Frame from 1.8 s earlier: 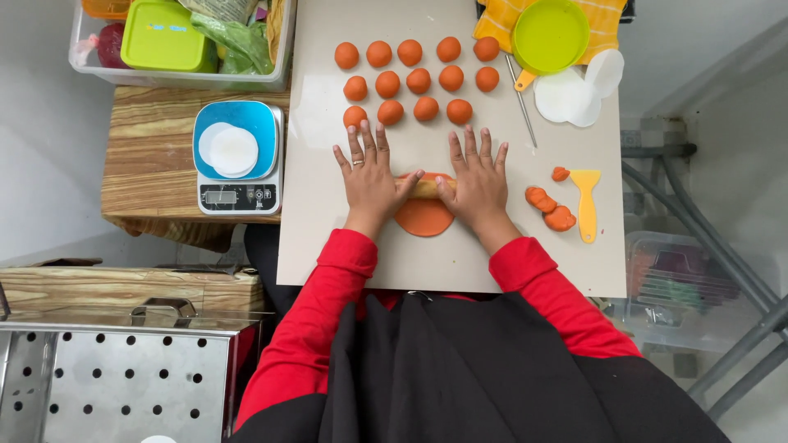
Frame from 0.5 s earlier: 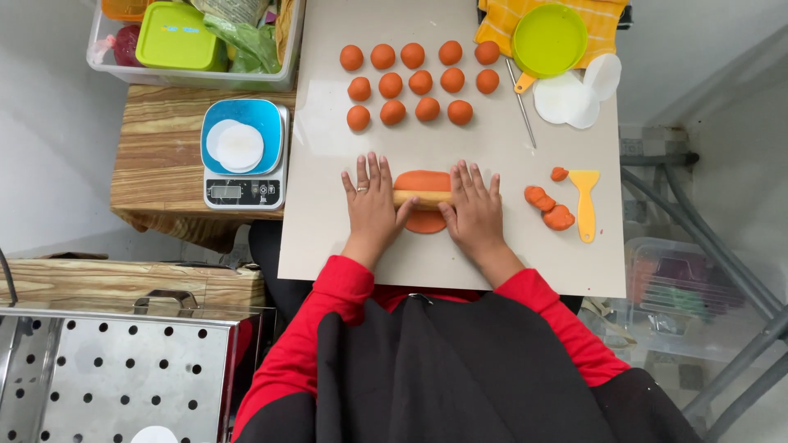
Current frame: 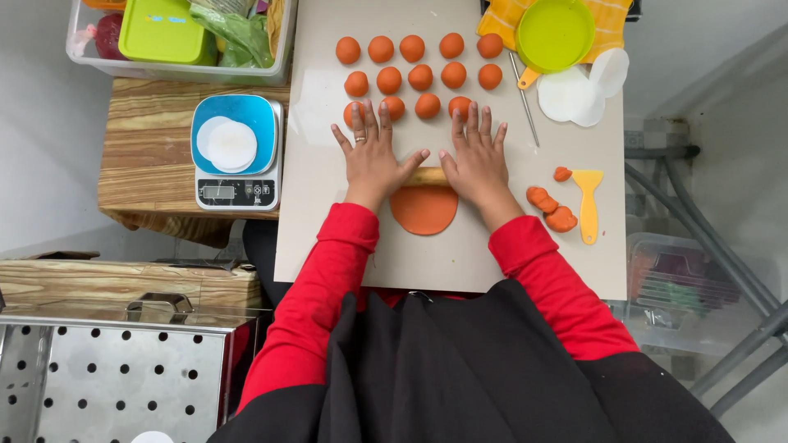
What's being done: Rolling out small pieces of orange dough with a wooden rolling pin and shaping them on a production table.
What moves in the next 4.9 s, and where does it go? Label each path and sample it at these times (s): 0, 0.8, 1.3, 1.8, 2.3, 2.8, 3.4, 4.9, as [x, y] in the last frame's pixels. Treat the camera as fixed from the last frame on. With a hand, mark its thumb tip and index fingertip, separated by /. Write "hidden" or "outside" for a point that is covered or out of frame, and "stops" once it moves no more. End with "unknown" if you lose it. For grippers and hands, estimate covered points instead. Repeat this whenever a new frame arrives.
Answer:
wooden rolling pin: [425, 177] [423, 191] [428, 225] [425, 203] [425, 176] [424, 164] [424, 162] [428, 214]
left hand: [425, 153]/[384, 106] [429, 198]/[386, 143] [426, 273]/[388, 215] [431, 231]/[391, 172] [431, 167]/[397, 111] [435, 152]/[405, 96] [438, 161]/[407, 91] [430, 265]/[401, 198]
right hand: [442, 154]/[454, 112] [434, 190]/[448, 154] [439, 257]/[446, 223] [434, 213]/[449, 175] [424, 159]/[458, 106] [420, 143]/[459, 88] [416, 148]/[459, 85] [416, 251]/[445, 198]

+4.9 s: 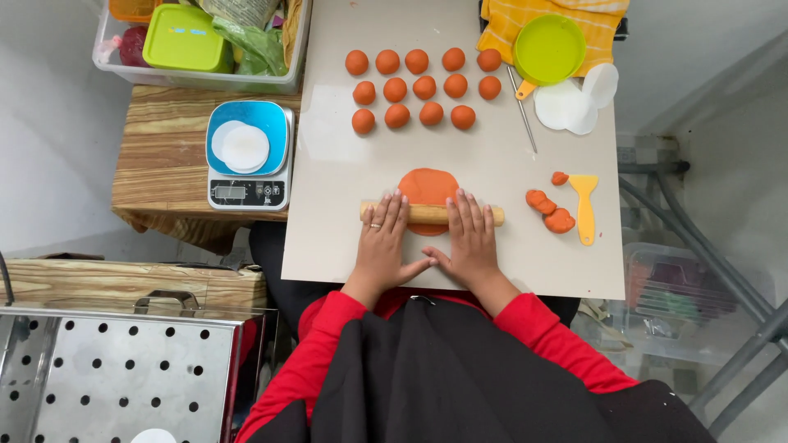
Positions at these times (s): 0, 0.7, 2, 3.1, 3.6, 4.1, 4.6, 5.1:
wooden rolling pin: [432, 215] [431, 226] [428, 182] [427, 210] [424, 181] [424, 185] [424, 230] [423, 200]
left hand: [435, 264]/[406, 200] [424, 269]/[404, 225] [425, 166]/[398, 127] [418, 224]/[399, 186] [420, 159]/[394, 121] [418, 169]/[389, 134] [405, 256]/[393, 225] [418, 207]/[392, 171]
right hand: [421, 251]/[448, 200] [431, 270]/[448, 227] [422, 171]/[445, 131] [436, 230]/[445, 194] [434, 164]/[442, 133] [432, 173]/[445, 140] [437, 270]/[441, 234] [429, 211]/[445, 170]

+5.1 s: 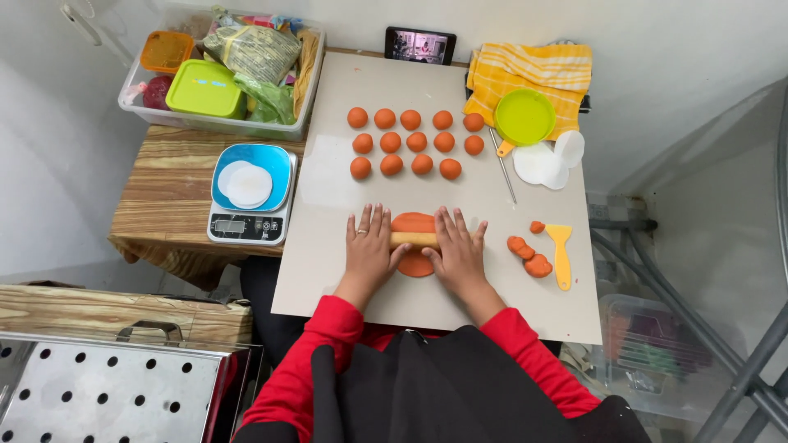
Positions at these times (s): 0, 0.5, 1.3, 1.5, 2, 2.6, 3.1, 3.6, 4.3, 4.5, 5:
wooden rolling pin: [415, 240] [416, 219] [416, 262] [413, 271] [411, 283] [419, 275] [421, 255] [418, 277] [423, 234] stops
left hand: [411, 247]/[387, 213] [408, 202]/[388, 165] [395, 279]/[390, 250] [389, 288]/[388, 265] [376, 288]/[375, 267] [400, 277]/[390, 248] [407, 240]/[392, 209] [398, 287]/[384, 250] [411, 207]/[382, 168] [410, 197]/[379, 161] [410, 212]/[381, 174]
right hand: [420, 250]/[436, 214] [424, 202]/[439, 173] [423, 290]/[436, 254] [429, 297]/[435, 266] [443, 301]/[450, 282] [435, 290]/[447, 269] [436, 243]/[453, 216] [431, 291]/[445, 255] [436, 197]/[459, 165] [439, 189]/[462, 158] [440, 201]/[462, 170]

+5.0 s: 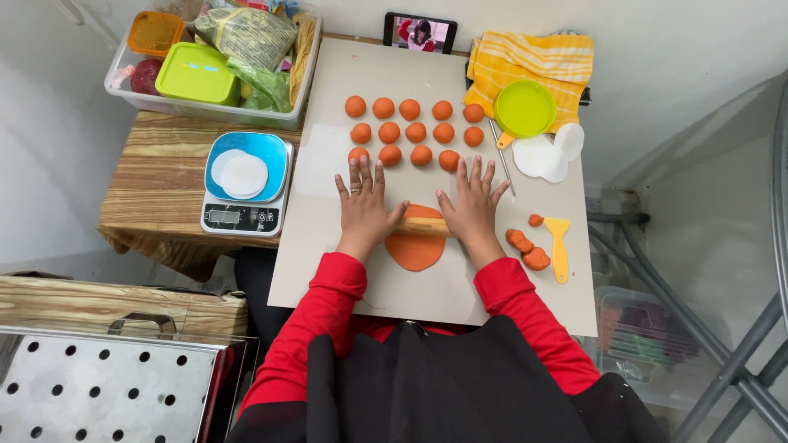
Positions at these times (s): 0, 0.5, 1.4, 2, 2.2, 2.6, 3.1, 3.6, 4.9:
wooden rolling pin: [420, 226] [416, 249] [374, 218] [353, 207] stops
left hand: [408, 203]/[379, 163] [407, 255]/[389, 219] [356, 242]/[345, 223] [342, 232]/[335, 219] [342, 234]/[342, 231] [344, 232]/[344, 235] [367, 240]/[362, 238] [416, 261]/[402, 228] [420, 268]/[396, 225]
right hand: [439, 192]/[462, 161] [436, 241]/[451, 208] [475, 241]/[522, 221] [462, 239]/[503, 212] [459, 239]/[496, 210] [418, 261]/[429, 226] [404, 281]/[409, 245] [411, 270]/[426, 234] [529, 226]/[531, 216]

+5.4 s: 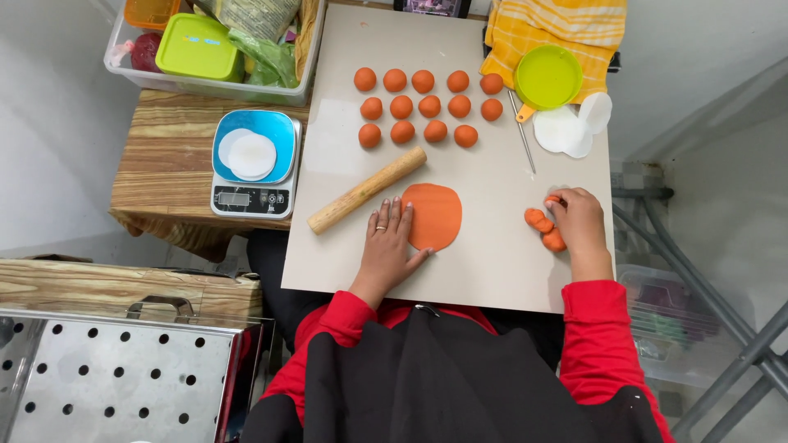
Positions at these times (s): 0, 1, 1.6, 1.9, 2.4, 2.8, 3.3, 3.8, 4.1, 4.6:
small piece of orange dough: [553, 199] hidden hidden hidden hidden [416, 246] [426, 240] [436, 212] stops
left hand: [434, 250]/[410, 207] [425, 247]/[417, 242] [425, 248]/[412, 255] [412, 244]/[410, 244] [401, 236]/[410, 225] [415, 240]/[418, 221] [425, 242]/[423, 232] [435, 218]/[430, 209] [431, 218]/[430, 212] [429, 218]/[425, 207]
right hand: [548, 205]/[552, 198] [422, 243]/[423, 238] [423, 247]/[423, 241] [479, 209]/[482, 206] [495, 207]/[495, 202] [414, 253]/[417, 239] [431, 243]/[432, 233] [439, 213]/[436, 207] stops

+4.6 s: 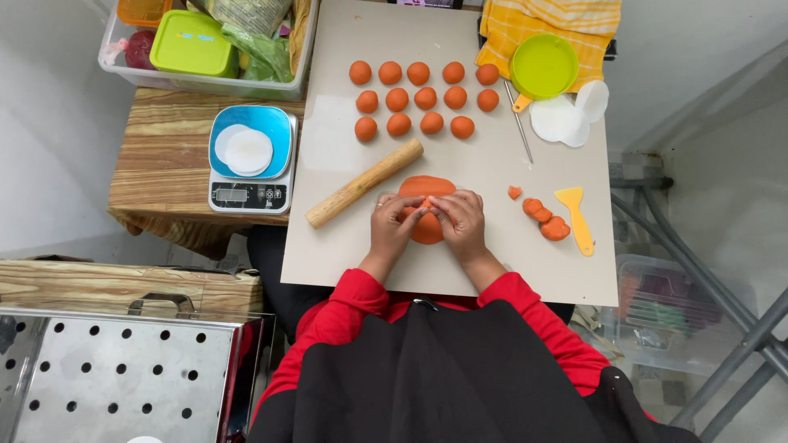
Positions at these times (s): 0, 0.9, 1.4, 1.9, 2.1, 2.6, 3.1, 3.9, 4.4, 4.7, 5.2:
small piece of orange dough: [427, 202] [426, 200] [425, 205] [424, 206] [424, 208] [429, 208] [426, 212] [427, 207] [427, 206] [405, 197] [411, 200]
left hand: [426, 208]/[422, 197] [422, 207]/[428, 200] [426, 206]/[428, 194] [422, 205]/[420, 210] [421, 204]/[418, 212] [430, 210]/[430, 201] [423, 205]/[425, 212] [427, 209]/[426, 208] [426, 207]/[426, 197] [403, 197]/[406, 178] [412, 199]/[417, 189]

